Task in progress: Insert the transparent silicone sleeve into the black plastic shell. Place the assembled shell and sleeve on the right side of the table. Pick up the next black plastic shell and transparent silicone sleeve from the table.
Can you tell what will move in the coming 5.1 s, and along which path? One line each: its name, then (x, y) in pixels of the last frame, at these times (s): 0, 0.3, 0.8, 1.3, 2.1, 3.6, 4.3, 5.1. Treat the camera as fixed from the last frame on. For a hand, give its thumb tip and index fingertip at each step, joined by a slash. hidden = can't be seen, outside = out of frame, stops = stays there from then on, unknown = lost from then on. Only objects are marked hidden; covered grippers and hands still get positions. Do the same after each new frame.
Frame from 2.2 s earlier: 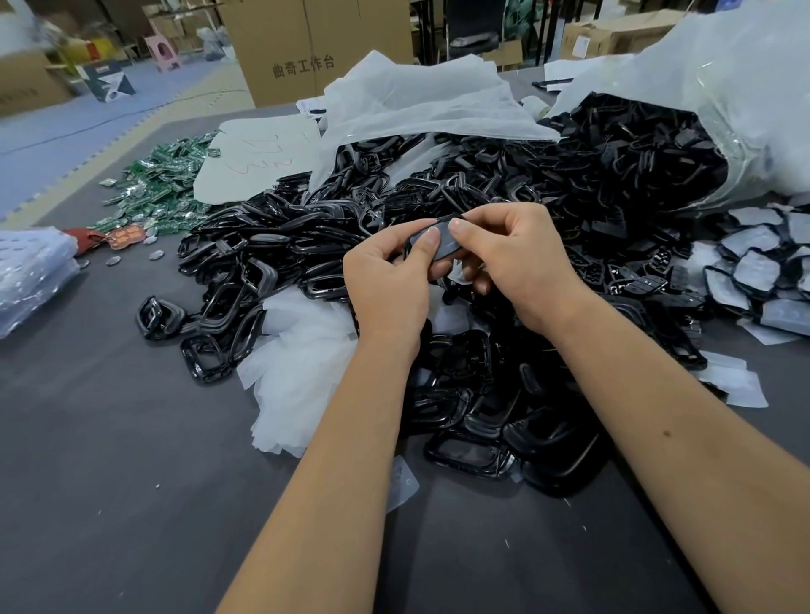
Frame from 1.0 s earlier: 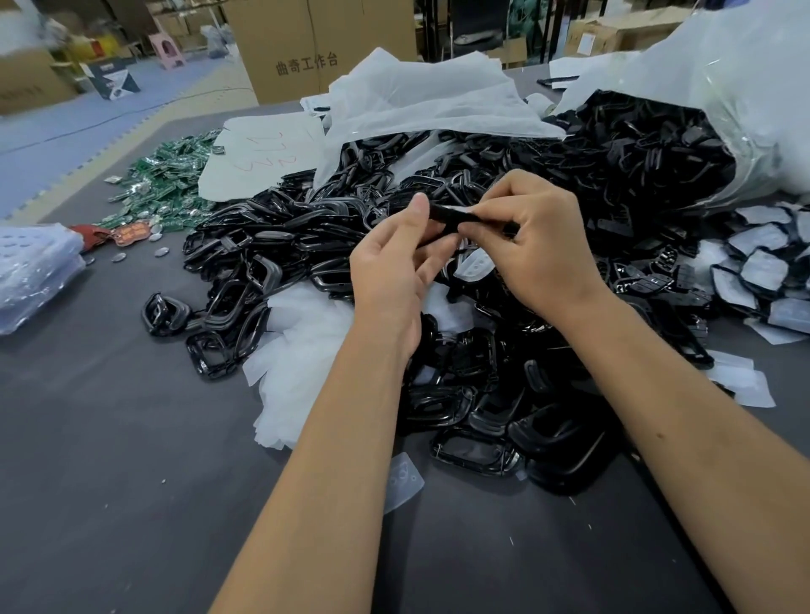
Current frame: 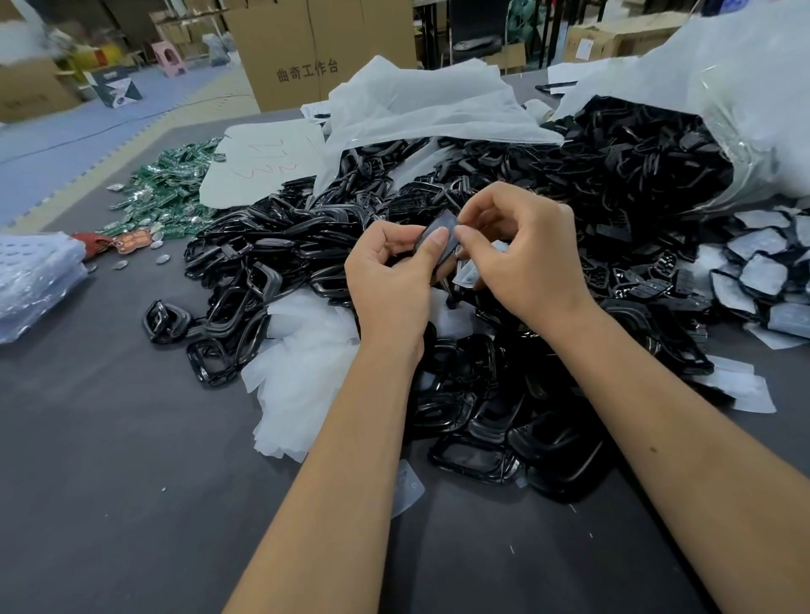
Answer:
black plastic shell: (438, 241) (444, 234) (446, 234) (441, 242) (438, 230) (584, 249) hidden hidden
left hand: (441, 240)/(426, 245) (450, 242)/(437, 256) (438, 239)/(434, 233) (424, 244)/(428, 240) (422, 225)/(427, 230) (555, 259)/(574, 244) (691, 266)/(724, 259) (405, 252)/(419, 236)
right hand: (464, 227)/(466, 227) (466, 225)/(471, 214) (464, 233)/(471, 217) (470, 253)/(449, 229) (465, 241)/(450, 229) (615, 264)/(580, 242) outside/(774, 231) (542, 236)/(517, 229)

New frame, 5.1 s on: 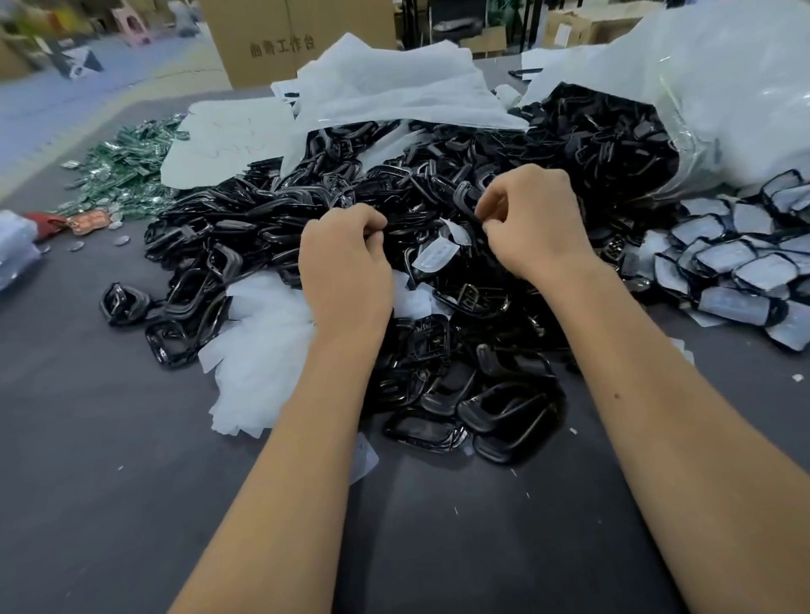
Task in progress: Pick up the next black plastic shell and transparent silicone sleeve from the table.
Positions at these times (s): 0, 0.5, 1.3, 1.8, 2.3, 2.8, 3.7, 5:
black plastic shell: hidden (380, 232) (395, 213) (404, 224) (413, 229) (419, 236) (407, 218) (416, 226)
black button insert: hidden (418, 222) (403, 215) (409, 223) (416, 228) (420, 236) (409, 218) (417, 226)
left hand: (366, 234)/(381, 218) (388, 227)/(374, 224) (382, 215)/(362, 212) (393, 225)/(368, 220) (405, 227)/(383, 222) (406, 227)/(395, 225) (386, 215)/(383, 219) (403, 228)/(395, 232)
right hand: (501, 220)/(477, 213) (427, 240)/(427, 220) (430, 230)/(431, 210) (439, 229)/(428, 216) (430, 240)/(428, 217) (424, 242)/(427, 220) (437, 234)/(427, 201) (428, 203)/(428, 217)

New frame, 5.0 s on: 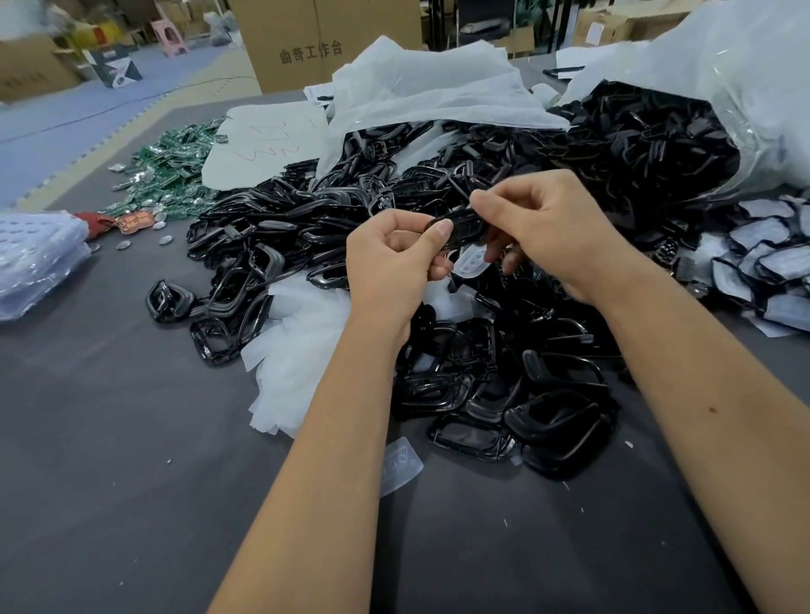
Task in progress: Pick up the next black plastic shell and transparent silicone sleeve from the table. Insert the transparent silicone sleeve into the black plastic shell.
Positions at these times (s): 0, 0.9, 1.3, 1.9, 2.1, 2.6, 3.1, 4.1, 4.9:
black plastic shell: (458, 227) (422, 216) (423, 217) (434, 226) (436, 220) (453, 217) (461, 217) (452, 220) (451, 219)
transparent silicone sleeve: (471, 261) (470, 262) (474, 215) (448, 220) (452, 218) (455, 218) (459, 218) (451, 220) (451, 218)
black button insert: (459, 227) (425, 215) (426, 215) hidden hidden hidden hidden hidden hidden
left hand: (444, 229)/(436, 233) (409, 220)/(405, 218) (408, 224)/(404, 223) (434, 226)/(427, 225) (434, 226)/(427, 224) (438, 225)/(435, 225) (432, 220)/(444, 213) (438, 227)/(439, 216) (445, 227)/(441, 216)
right hand: (471, 204)/(471, 218) (470, 289)/(455, 263) (490, 213)/(488, 210) (456, 219)/(469, 227) (461, 223)/(476, 226) (458, 211)/(479, 203) (465, 209)/(485, 209) (454, 215)/(470, 213) (463, 209)/(472, 214)

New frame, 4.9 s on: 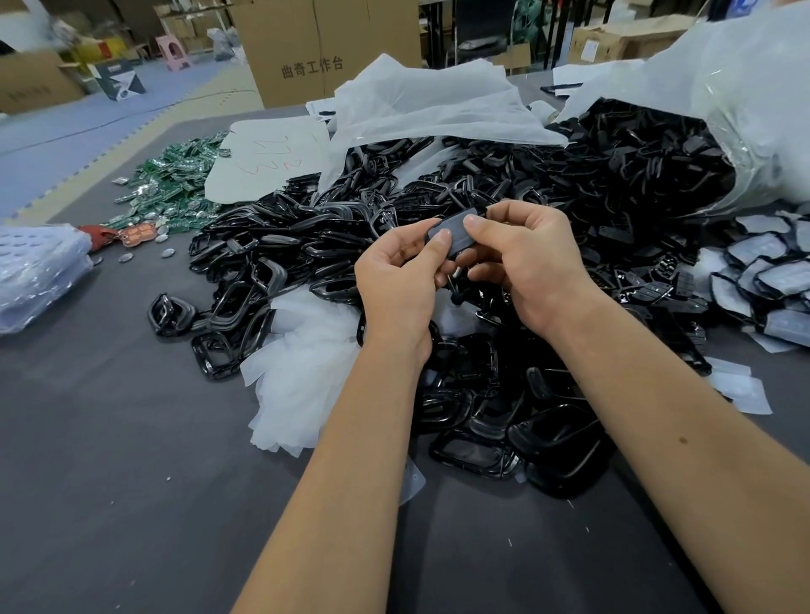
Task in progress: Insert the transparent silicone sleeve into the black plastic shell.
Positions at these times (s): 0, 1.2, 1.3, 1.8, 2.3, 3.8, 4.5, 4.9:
transparent silicone sleeve: (453, 234) (455, 240) (455, 240) (453, 237) (453, 233) (455, 244) stops
left hand: (447, 242)/(443, 231) (446, 242)/(441, 237) (444, 242)/(440, 236) (441, 243)/(439, 235) (443, 233)/(440, 241) (446, 237)/(455, 244) stops
right hand: (465, 224)/(473, 229) (474, 225)/(465, 231) (471, 226)/(464, 231) (476, 220)/(464, 222) (472, 227)/(489, 212) (478, 225)/(462, 218) (461, 231)/(466, 238) (469, 225)/(470, 234)

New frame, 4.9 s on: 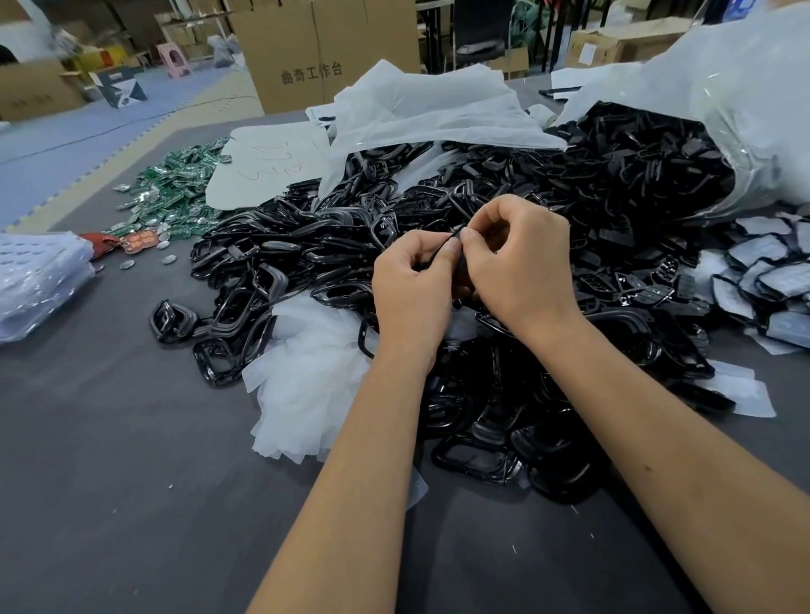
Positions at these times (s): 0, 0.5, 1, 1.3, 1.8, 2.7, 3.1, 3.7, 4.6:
black plastic shell: (451, 247) (452, 248) (449, 251) (451, 249) (447, 250) (438, 262) (452, 234) stops
transparent silicone sleeve: (455, 253) (458, 248) (453, 251) (453, 249) (451, 250) (439, 257) hidden hidden hidden
left hand: (453, 247)/(460, 249) (449, 251)/(456, 248) (446, 249)/(456, 247) (441, 244)/(453, 247) (446, 248)/(453, 235) (428, 242)/(448, 250) (436, 233)/(447, 239) (437, 232)/(441, 222) (436, 237)/(441, 222)
right hand: (469, 229)/(470, 238) (467, 227)/(477, 225) (461, 230)/(462, 236) (462, 229)/(462, 243) (464, 240)/(458, 247) (456, 264)/(453, 253) (474, 234)/(469, 237) (480, 236)/(470, 211) (481, 252)/(475, 217)

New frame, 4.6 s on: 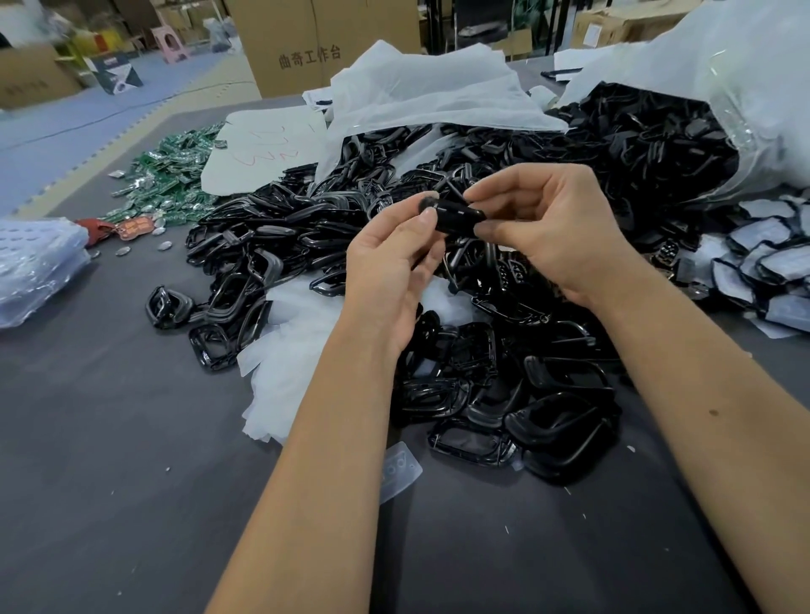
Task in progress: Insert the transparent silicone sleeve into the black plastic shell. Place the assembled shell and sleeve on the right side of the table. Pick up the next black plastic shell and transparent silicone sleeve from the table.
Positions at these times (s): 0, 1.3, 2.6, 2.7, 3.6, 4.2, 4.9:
black plastic shell: (453, 218) (453, 245) hidden hidden hidden hidden hidden
left hand: (431, 220)/(436, 205) (444, 228)/(428, 255) (654, 246)/(654, 235) (573, 249)/(576, 240) (440, 246)/(434, 258) (418, 247)/(433, 234) (415, 248)/(423, 237)
right hand: (477, 235)/(471, 199) (459, 224)/(475, 236) (706, 246)/(732, 218) (634, 244)/(644, 225) (547, 252)/(530, 249) (475, 210)/(468, 215) (482, 238)/(462, 219)

